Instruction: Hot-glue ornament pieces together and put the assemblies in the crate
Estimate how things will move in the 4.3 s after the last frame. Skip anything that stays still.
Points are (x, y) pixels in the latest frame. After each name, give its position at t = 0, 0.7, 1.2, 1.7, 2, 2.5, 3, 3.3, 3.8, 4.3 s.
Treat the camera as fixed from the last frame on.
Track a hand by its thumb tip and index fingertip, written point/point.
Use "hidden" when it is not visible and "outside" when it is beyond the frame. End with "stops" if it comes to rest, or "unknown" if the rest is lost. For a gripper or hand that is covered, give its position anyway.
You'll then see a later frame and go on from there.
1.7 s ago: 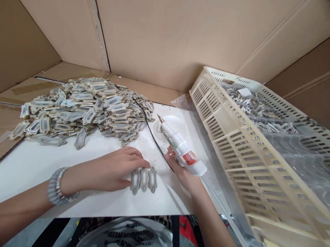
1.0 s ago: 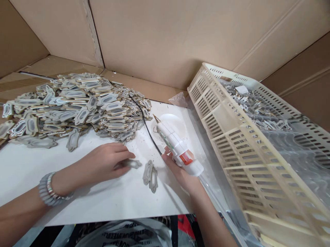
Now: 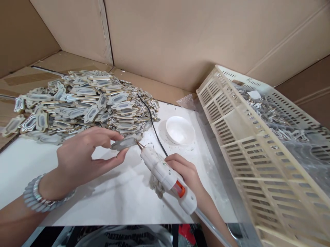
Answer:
white hot glue gun: (167, 177) (169, 176) (189, 161) (204, 166) (201, 169) (184, 172) (170, 175) (168, 174) (169, 173) (170, 171)
grey oblong ornament piece: (124, 143) (122, 142) (142, 159) (168, 181) (167, 184) (136, 130) (134, 130) (135, 131) (134, 132) (130, 130)
left hand: (126, 145)/(106, 151) (121, 144)/(92, 155) unknown
right hand: (164, 176)/(160, 174) (165, 174)/(161, 175) (163, 169)/(168, 168) (177, 185)/(170, 170) (173, 190)/(171, 173) unknown

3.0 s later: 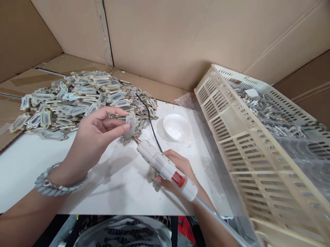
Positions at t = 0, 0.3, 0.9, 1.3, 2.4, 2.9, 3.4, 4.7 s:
white hot glue gun: (166, 168) (164, 167) (165, 167) (165, 165) (179, 152) (186, 142) (186, 142) (166, 162)
grey oblong ornament piece: (151, 174) (151, 174) (151, 174) (151, 174) (151, 174) (151, 174) (152, 170) (134, 128)
left hand: (131, 126)/(127, 115) (132, 128)/(128, 118) (131, 129)/(126, 118) (128, 126)/(119, 116) unknown
right hand: (151, 179)/(156, 174) (152, 177)/(156, 175) (152, 176)/(155, 175) (153, 172)/(158, 172) (165, 156)/(169, 160) (172, 148)/(174, 153) (172, 147)/(174, 151) (161, 165)/(160, 165)

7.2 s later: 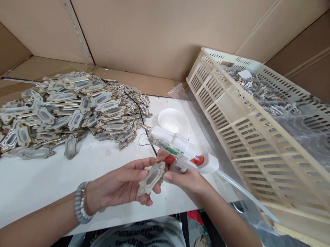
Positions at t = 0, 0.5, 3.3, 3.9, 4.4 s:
white hot glue gun: (183, 150) (182, 161) (177, 152) (183, 148) (186, 145)
grey oblong ornament piece: (152, 178) (120, 137) hidden hidden hidden
grey oblong ornament piece: (159, 177) (159, 177) (159, 177) (159, 177) (151, 174)
left hand: (150, 172)/(166, 162) (127, 144)/(118, 132) (111, 137)/(111, 134) (144, 178)/(166, 164) (146, 171)/(157, 164)
right hand: (165, 175)/(156, 169) (161, 172)/(163, 165) (161, 158)/(169, 162) (164, 155)/(170, 160) (167, 152)/(172, 156)

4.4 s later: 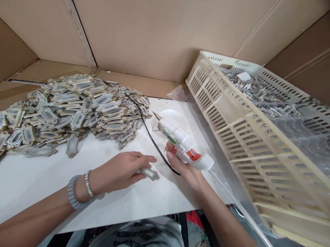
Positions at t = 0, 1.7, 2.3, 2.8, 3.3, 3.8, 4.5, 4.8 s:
white hot glue gun: (184, 145) (171, 155) (177, 151) (177, 154) (177, 158) (166, 166) stops
grey oblong ornament piece: (148, 173) hidden (146, 161) (142, 171) (108, 129) (109, 136) (106, 137) (107, 137)
right hand: (164, 151)/(170, 156) (158, 159)/(161, 161) (151, 164)/(154, 157) unknown

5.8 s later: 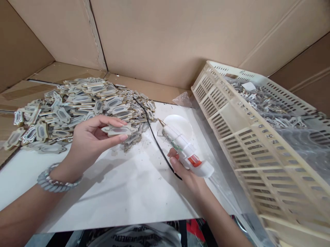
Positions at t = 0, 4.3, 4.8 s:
white hot glue gun: (187, 150) (206, 168) (206, 168)
bunch of thin ornament frames: hidden (274, 128) (259, 204)
right hand: (169, 157)/(172, 161) (265, 130)/(266, 126) (237, 196)/(237, 181)

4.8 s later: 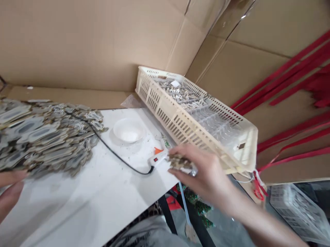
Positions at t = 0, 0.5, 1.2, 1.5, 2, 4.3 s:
bunch of thin ornament frames: (181, 165) (116, 188) (102, 201) (108, 195) (111, 192) (112, 195)
right hand: (169, 167)/(167, 157) (116, 185)/(108, 182) (78, 246)/(92, 189) (128, 189)/(120, 179) (125, 185)/(119, 182) (122, 209)/(116, 199)

